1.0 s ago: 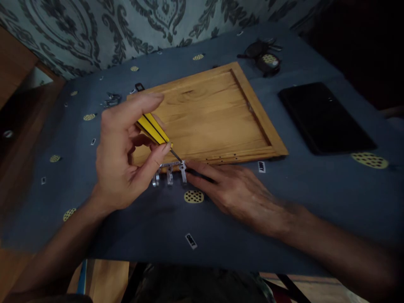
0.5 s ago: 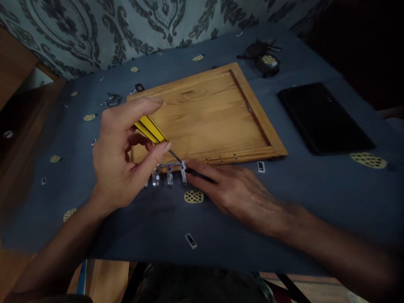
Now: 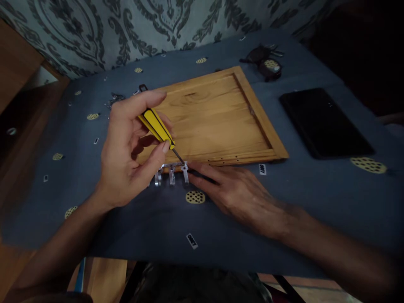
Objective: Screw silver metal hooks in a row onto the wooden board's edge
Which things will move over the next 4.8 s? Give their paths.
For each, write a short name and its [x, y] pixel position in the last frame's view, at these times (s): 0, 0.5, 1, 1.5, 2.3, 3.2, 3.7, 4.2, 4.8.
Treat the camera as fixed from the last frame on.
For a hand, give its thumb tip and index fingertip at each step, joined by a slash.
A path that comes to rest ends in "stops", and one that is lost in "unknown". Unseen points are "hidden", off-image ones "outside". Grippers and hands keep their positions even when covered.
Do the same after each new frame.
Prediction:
yellow and black screwdriver: [162, 133] [161, 137] [150, 130] [161, 138] [163, 138] [159, 136] [163, 138] [163, 139] [163, 135]
left hand: [172, 146]/[178, 95] [180, 152]/[178, 103] [166, 143]/[158, 93] [172, 151]/[170, 100] [187, 159]/[179, 97] [174, 151]/[180, 93] [172, 153]/[181, 100] [181, 154]/[184, 103] [186, 160]/[178, 98]

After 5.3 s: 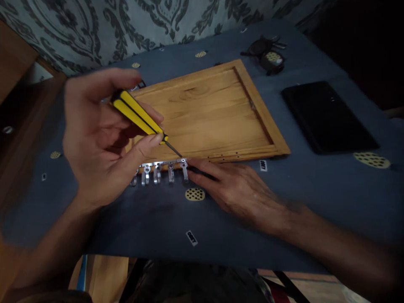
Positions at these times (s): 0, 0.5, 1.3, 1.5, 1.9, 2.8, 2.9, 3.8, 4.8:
yellow and black screwdriver: [146, 122] [157, 129] [163, 132] [161, 133] [159, 127] [158, 129] [160, 131] [154, 129] [155, 132]
left hand: [163, 141]/[142, 84] [176, 149]/[168, 90] [178, 147]/[189, 90] [184, 156]/[179, 89] [175, 145]/[170, 80] [173, 146]/[168, 89] [180, 152]/[173, 89] [173, 143]/[168, 94] [172, 145]/[173, 99]

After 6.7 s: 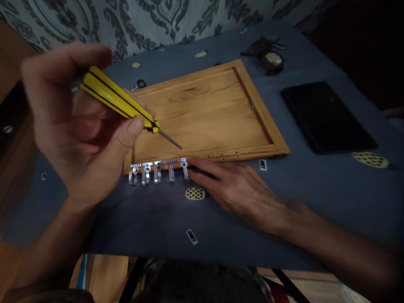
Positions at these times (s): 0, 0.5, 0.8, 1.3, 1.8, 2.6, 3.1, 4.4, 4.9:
yellow and black screwdriver: [162, 130] [160, 127] [161, 128] [163, 131] [161, 131] [142, 118] [156, 132] stops
right hand: [207, 176]/[186, 174] [206, 176]/[185, 173] [207, 175]/[184, 173] [206, 175]/[185, 174] [207, 175]/[185, 173] [213, 177]/[185, 175] [218, 175]/[186, 175] stops

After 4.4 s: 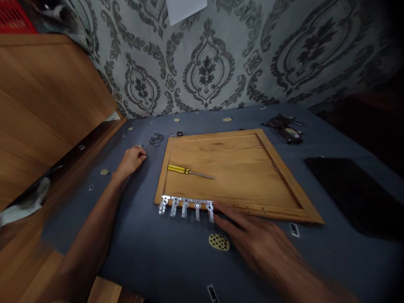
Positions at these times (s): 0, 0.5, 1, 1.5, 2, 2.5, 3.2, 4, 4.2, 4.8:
left hand: [148, 156]/[146, 150] [150, 157]/[147, 151] [162, 155]/[161, 154] [207, 198]/[202, 203] [209, 203]/[202, 206] [210, 201]/[202, 205] [211, 202]/[202, 206] [212, 202]/[203, 207] [212, 202]/[203, 206] [204, 186]/[202, 191]
right hand: [240, 227]/[210, 218] [240, 227]/[210, 218] [234, 227]/[209, 219] [233, 228]/[210, 220] [237, 229]/[211, 218] [236, 229]/[212, 217] [236, 229]/[212, 215] [233, 231]/[210, 216] [232, 229]/[211, 215] [237, 229]/[212, 220]

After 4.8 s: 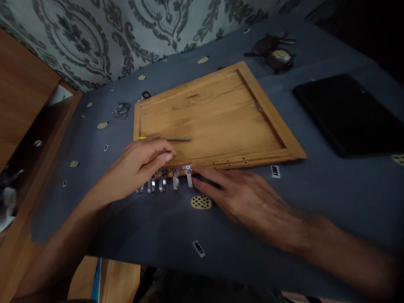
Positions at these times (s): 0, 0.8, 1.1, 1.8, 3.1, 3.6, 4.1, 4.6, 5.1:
yellow and black screwdriver: [160, 138] [160, 138] [160, 138] [160, 138] [160, 138] [161, 140] [160, 141] [150, 137] [139, 146]
left hand: [174, 152]/[175, 158] [178, 156]/[183, 163] [176, 156]/[184, 159] [183, 161]/[188, 162] [177, 159]/[185, 162] [158, 143]/[163, 139] [150, 146]/[156, 143] [149, 140]/[143, 132] [145, 142]/[143, 137]

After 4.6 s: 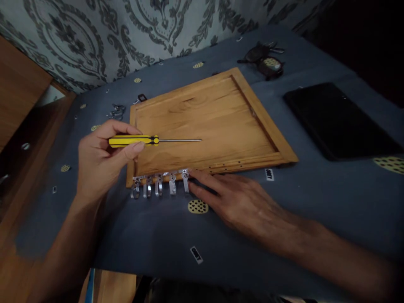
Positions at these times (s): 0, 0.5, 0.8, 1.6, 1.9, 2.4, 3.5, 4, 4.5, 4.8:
yellow and black screwdriver: [146, 141] [135, 151] [142, 157] [143, 159] [144, 159] [143, 157] [156, 148] [154, 152] [152, 151] [146, 162]
left hand: [145, 144]/[139, 137] [141, 147]/[139, 142] [149, 158]/[148, 150] [152, 162]/[151, 151] [154, 163]/[152, 150] [154, 160]/[152, 141] [182, 161]/[171, 133] [172, 165]/[167, 145] [172, 169]/[161, 142] [175, 169]/[162, 154]

